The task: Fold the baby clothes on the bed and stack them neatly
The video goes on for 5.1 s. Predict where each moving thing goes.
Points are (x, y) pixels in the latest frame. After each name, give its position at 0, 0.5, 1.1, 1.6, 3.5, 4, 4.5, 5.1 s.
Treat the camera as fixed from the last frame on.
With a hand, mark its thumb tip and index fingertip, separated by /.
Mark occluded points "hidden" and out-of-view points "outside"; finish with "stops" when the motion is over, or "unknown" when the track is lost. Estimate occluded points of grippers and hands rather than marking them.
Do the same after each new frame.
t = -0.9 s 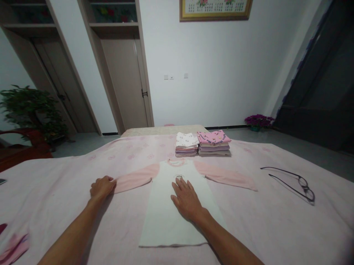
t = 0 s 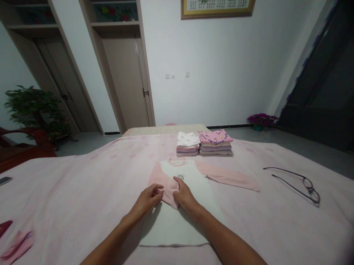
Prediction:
white baby shirt with pink sleeves: (178, 202) (180, 201) (189, 201) (188, 197) (194, 199) (194, 199) (191, 193) (195, 199)
left hand: (163, 194)/(163, 189) (148, 215)/(145, 216) (172, 212)/(172, 212) unknown
right hand: (173, 194)/(173, 177) (183, 169)/(184, 158) (195, 159)/(193, 151) (174, 208)/(166, 209) (181, 222)/(173, 214) (216, 192)/(211, 190) (247, 179)/(248, 179) (195, 159)/(191, 160)

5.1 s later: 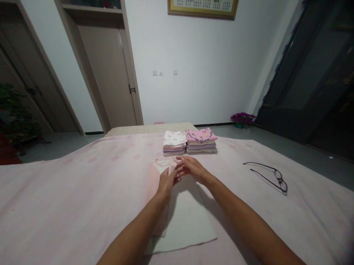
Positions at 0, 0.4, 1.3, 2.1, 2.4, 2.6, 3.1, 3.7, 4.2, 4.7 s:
white baby shirt with pink sleeves: (178, 202) (174, 202) (169, 203) (170, 190) (171, 201) (170, 200) (168, 197) (169, 193) (167, 192) (165, 197)
left hand: (180, 169)/(177, 167) (156, 161)/(155, 160) (149, 158)/(149, 157) (180, 208)/(178, 206) (171, 183)/(171, 192) (170, 181)/(170, 188) (177, 194)/(178, 194) (170, 215)/(179, 212) (165, 216)/(173, 214) (171, 222)/(175, 220)
right hand: (180, 159)/(176, 160) (197, 174)/(192, 169) (178, 193)/(173, 185) (180, 170)/(175, 167) (188, 186)/(186, 186) (182, 214)/(184, 208) (182, 209)/(180, 212) (188, 176)/(184, 172) (175, 172)/(174, 164) (174, 172)/(173, 164)

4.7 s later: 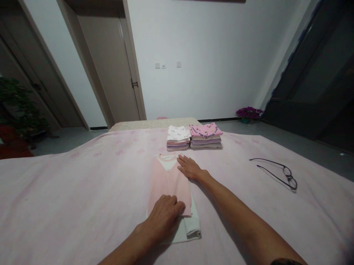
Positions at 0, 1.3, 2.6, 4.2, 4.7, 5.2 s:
white baby shirt with pink sleeves: (171, 189) (171, 189) (169, 194) (171, 180) stops
left hand: (175, 216)/(180, 214) (181, 246)/(187, 242) (151, 205)/(155, 207) (152, 181)/(151, 169) (163, 198)/(165, 179) (149, 196)/(159, 181)
right hand: (178, 167)/(177, 159) (174, 207)/(170, 190) (192, 204)/(185, 202) (193, 175)/(191, 169) (178, 192)/(176, 176) (192, 193)/(181, 183)

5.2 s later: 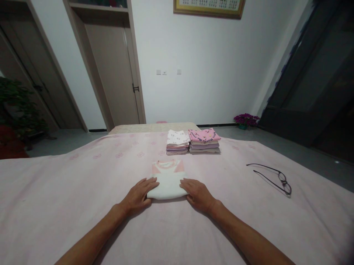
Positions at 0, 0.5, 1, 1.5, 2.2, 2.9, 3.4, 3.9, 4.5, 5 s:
white baby shirt with pink sleeves: (168, 183) (167, 185) (167, 178) (168, 178) (180, 176) (197, 125) (205, 129) (205, 132) stops
left hand: (148, 198)/(159, 184) (146, 185)/(151, 189) (154, 174)/(147, 167) (165, 187)/(166, 173) (167, 182)/(168, 177) (158, 179)/(161, 173) (160, 180)/(163, 174) (160, 180)/(163, 175) (160, 181)/(164, 179) (159, 183)/(164, 181)
right hand: (190, 196)/(180, 187) (183, 189)/(181, 187) (181, 171)/(183, 170) (174, 177)/(174, 168) (185, 181)/(179, 186) (205, 126)/(204, 124) (209, 131)/(213, 128) unknown

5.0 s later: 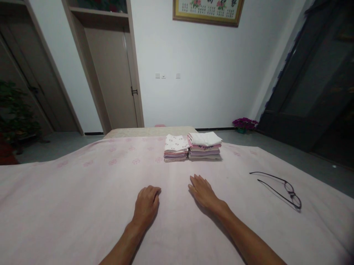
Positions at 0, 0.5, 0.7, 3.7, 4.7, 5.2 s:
white printed baby pants: (176, 142) (176, 142) (176, 142) (175, 140) (158, 171) (154, 184)
left hand: (155, 196)/(161, 193) (155, 197)/(160, 193) (155, 198)/(160, 193) (155, 193)/(160, 186) (137, 182)/(142, 176) (128, 173)/(131, 173)
right hand: (190, 186)/(191, 177) (191, 189)/(191, 180) (191, 189)/(191, 180) (180, 151)/(182, 152) (171, 188)/(167, 186) (192, 171)/(190, 174)

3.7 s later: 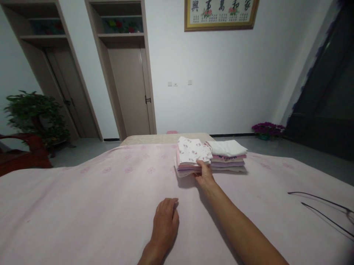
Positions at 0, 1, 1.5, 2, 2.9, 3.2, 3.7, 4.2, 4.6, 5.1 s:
white printed baby pants: (194, 150) (181, 192) (179, 210) (187, 218) hidden hidden (71, 235) stops
pink baby garment: hidden (198, 186) (198, 186) (198, 186) (198, 186) (201, 191) (183, 232) (191, 226) (193, 216) (131, 183)
small stack of folded baby clothes: (190, 169) hidden hidden hidden (197, 209) stops
left hand: (173, 211)/(178, 202) (155, 198)/(159, 190) (146, 187)/(148, 187) (168, 202)/(170, 202) unknown
right hand: (198, 163)/(201, 163) (193, 209)/(188, 205) (218, 190)/(215, 193) (213, 187)/(214, 189) (213, 189)/(210, 186) (206, 194)/(206, 191) (190, 247)/(180, 249) (202, 202)/(200, 191) (206, 189)/(203, 193) (210, 189)/(211, 188)

